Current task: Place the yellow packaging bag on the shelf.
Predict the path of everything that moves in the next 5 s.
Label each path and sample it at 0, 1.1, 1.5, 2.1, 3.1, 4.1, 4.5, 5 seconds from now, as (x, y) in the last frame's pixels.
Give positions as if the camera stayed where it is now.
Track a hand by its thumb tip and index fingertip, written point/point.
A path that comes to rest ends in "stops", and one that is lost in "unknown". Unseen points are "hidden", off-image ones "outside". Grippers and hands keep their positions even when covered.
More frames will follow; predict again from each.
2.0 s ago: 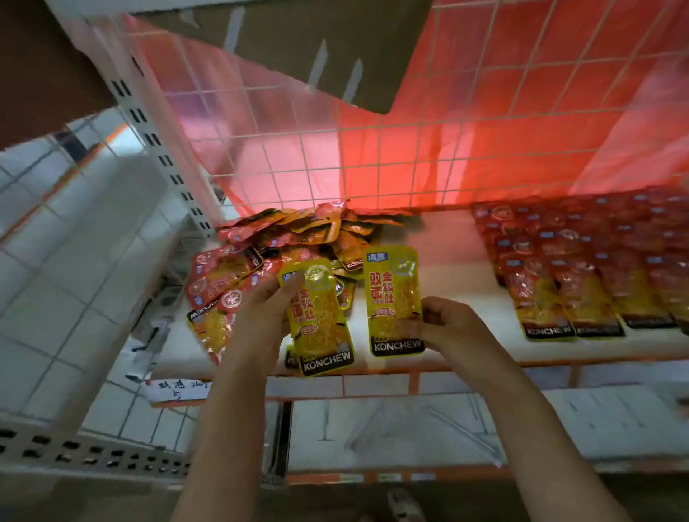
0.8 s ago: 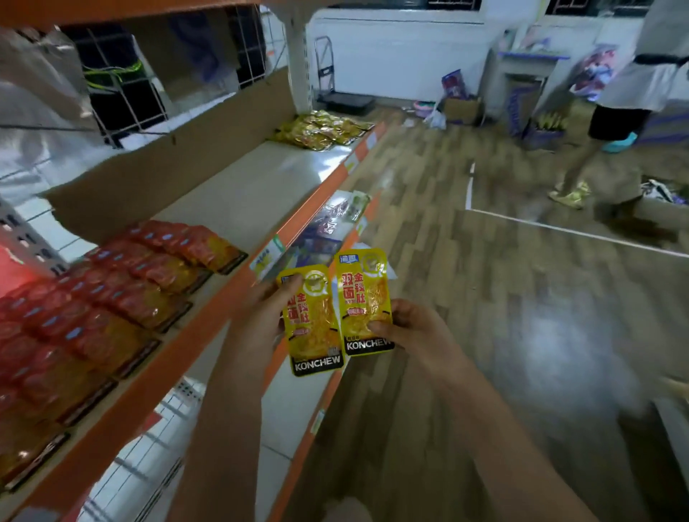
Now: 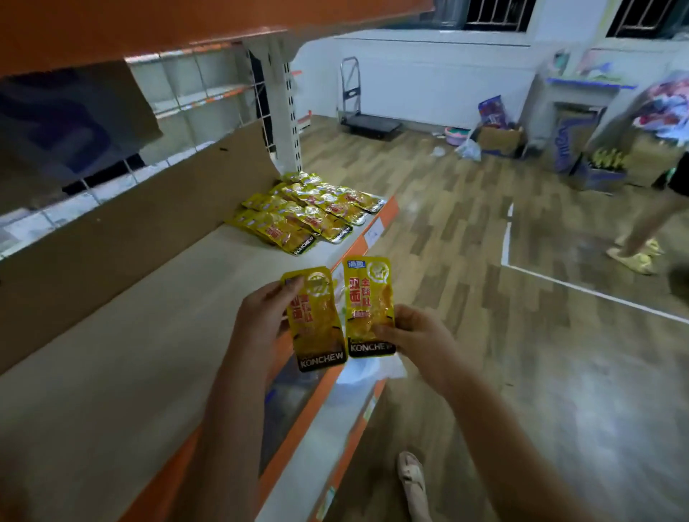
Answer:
yellow KONCHEW snack packet: (315, 319) (294, 243) (308, 247) (308, 247) (308, 247) hidden hidden hidden
yellow KONCHEW snack packet: (369, 306) (314, 236) (288, 227) (232, 236) (233, 235) hidden hidden hidden
left hand: (303, 280)/(310, 283) (272, 234)/(269, 227) (250, 230)/(250, 229) (200, 258)/(200, 262) (233, 248)/(226, 257) unknown
right hand: (373, 333)/(369, 324) (326, 244)/(318, 240) (299, 216)/(297, 221) (241, 224)/(243, 223) (240, 210)/(241, 216) outside unknown

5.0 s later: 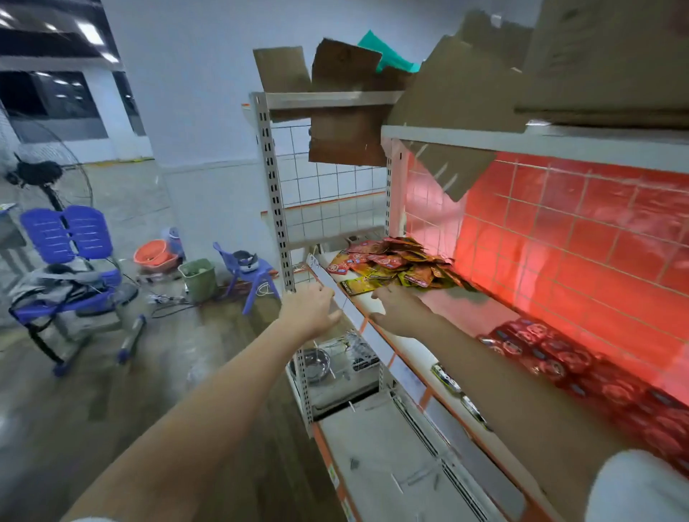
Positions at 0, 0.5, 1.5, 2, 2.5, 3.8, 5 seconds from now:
yellow KONCHEW snack packet: hidden hidden (372, 285) (361, 278) (360, 275) outside hidden
yellow KONCHEW snack packet: hidden hidden (408, 292) (400, 283) (392, 296) outside hidden
left hand: (339, 309)/(326, 297) (366, 283)/(355, 278) (371, 292)/(359, 277) (364, 269)/(361, 271) (363, 276)/(367, 263) outside unknown
right hand: (369, 312)/(374, 293) (412, 280)/(421, 278) (401, 306)/(412, 304) (397, 287)/(397, 284) (388, 305)/(386, 300) outside unknown

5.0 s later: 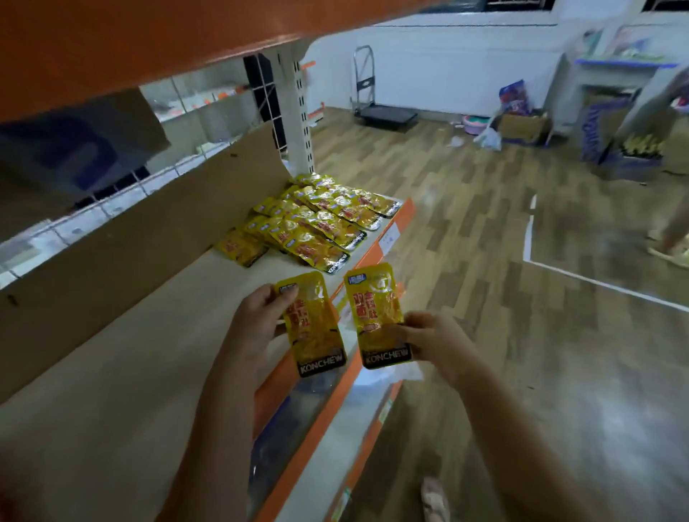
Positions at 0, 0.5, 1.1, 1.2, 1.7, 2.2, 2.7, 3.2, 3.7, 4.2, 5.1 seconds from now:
yellow KONCHEW snack packet: (312, 324) (303, 270) (262, 257) (259, 257) (245, 241) (242, 243) (241, 236) hidden hidden hidden hidden
yellow KONCHEW snack packet: (378, 315) (348, 247) (293, 242) (286, 246) (266, 257) (263, 256) (266, 256) hidden hidden hidden hidden
left hand: (297, 288)/(302, 295) (269, 253)/(278, 253) (235, 243)/(238, 247) (231, 244)/(230, 246) (231, 243)/(231, 240) (229, 248)/(223, 243) (217, 248)/(219, 254) (147, 381)/(92, 388) unknown
right hand: (383, 330)/(385, 332) (360, 255)/(355, 253) (307, 247)/(306, 246) (301, 249)/(300, 249) (281, 247)/(281, 251) (276, 237)/(273, 239) (254, 226)/(250, 224) (158, 349)/(115, 350) unknown

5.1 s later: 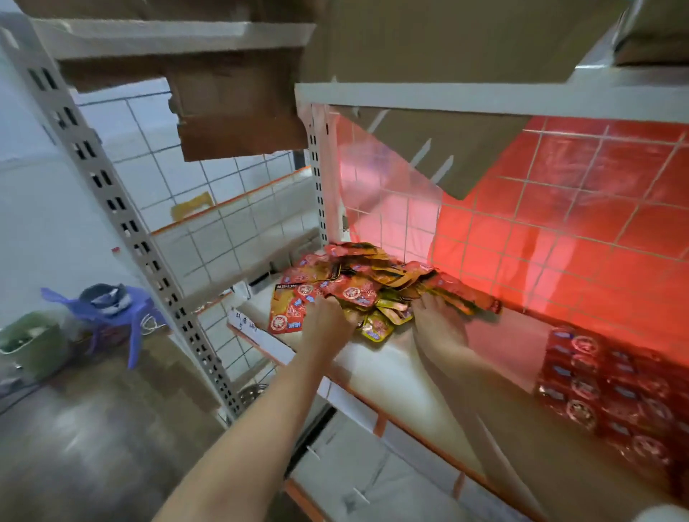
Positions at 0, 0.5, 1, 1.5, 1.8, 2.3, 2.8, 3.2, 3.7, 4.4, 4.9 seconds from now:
yellow KONCHEW snack packet: hidden (355, 331) (361, 342) (353, 323) (360, 320) (400, 337) (381, 328) (425, 359) outside hidden hidden
yellow KONCHEW snack packet: (394, 311) (394, 311) (388, 326) (404, 318) (404, 334) (443, 374) (432, 358) (465, 401) outside hidden hidden
left hand: (354, 312)/(333, 313) (361, 335)/(337, 310) (367, 333)/(359, 332) (355, 319)/(359, 306) (361, 289)/(374, 290) (410, 308)/(419, 310) (388, 299)/(402, 299) (442, 331)/(451, 334) outside unknown
right hand: (422, 315)/(416, 305) (401, 339)/(404, 344) (406, 339)/(401, 334) (400, 326)/(393, 322) (400, 349)/(396, 339) (458, 403)/(476, 384) (446, 358)/(455, 346) (470, 414)/(470, 399) outside unknown

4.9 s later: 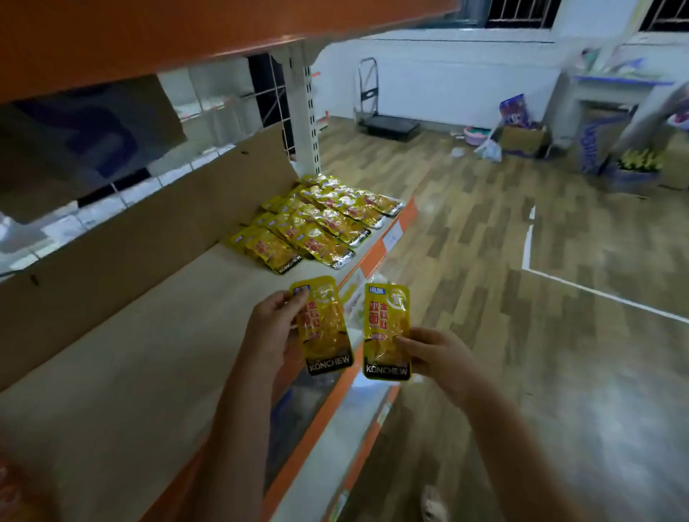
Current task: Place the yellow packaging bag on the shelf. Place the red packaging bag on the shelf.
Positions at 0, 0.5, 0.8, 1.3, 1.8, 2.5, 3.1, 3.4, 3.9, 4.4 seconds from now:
yellow KONCHEW snack packet: (322, 325) (300, 254) (283, 246) (274, 243) (274, 244) hidden hidden hidden hidden hidden
yellow KONCHEW snack packet: (386, 330) (331, 239) (309, 255) (306, 262) (308, 261) (308, 261) hidden hidden hidden hidden
left hand: (311, 292)/(312, 301) (271, 241)/(278, 242) (262, 243)/(262, 245) (262, 249)/(255, 247) (242, 247)/(234, 249) (121, 481)/(66, 504) unknown
right hand: (395, 341)/(386, 339) (340, 253)/(341, 251) (317, 253)/(311, 255) (312, 254)/(309, 256) (293, 246)/(287, 242) (150, 454)/(110, 453) unknown

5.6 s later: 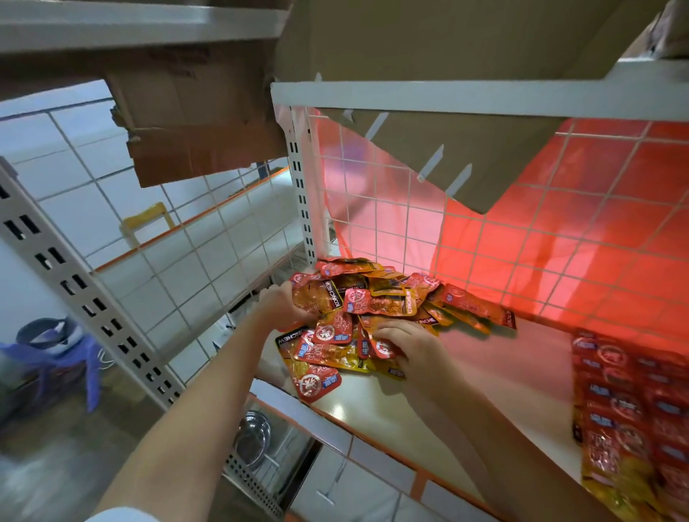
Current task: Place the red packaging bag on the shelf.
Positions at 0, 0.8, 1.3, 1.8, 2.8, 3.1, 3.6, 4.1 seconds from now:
red KONCHEW snack packet: (314, 298) (336, 355) (348, 374) (335, 369) (320, 364) (361, 386) (497, 414) outside
red KONCHEW snack packet: (381, 337) (402, 346) (398, 372) (395, 375) (405, 366) (433, 399) (577, 452) outside
left hand: (319, 315)/(295, 293) (342, 355)/(338, 339) (353, 389)/(352, 362) (339, 389)/(339, 364) (307, 334)/(318, 335) (351, 341)/(361, 344) (501, 368)/(506, 371) outside
right hand: (390, 355)/(374, 339) (410, 328)/(405, 318) (402, 375)/(394, 348) (381, 358)/(378, 350) (405, 387)/(398, 374) (439, 412)/(430, 410) (581, 471)/(578, 482) outside

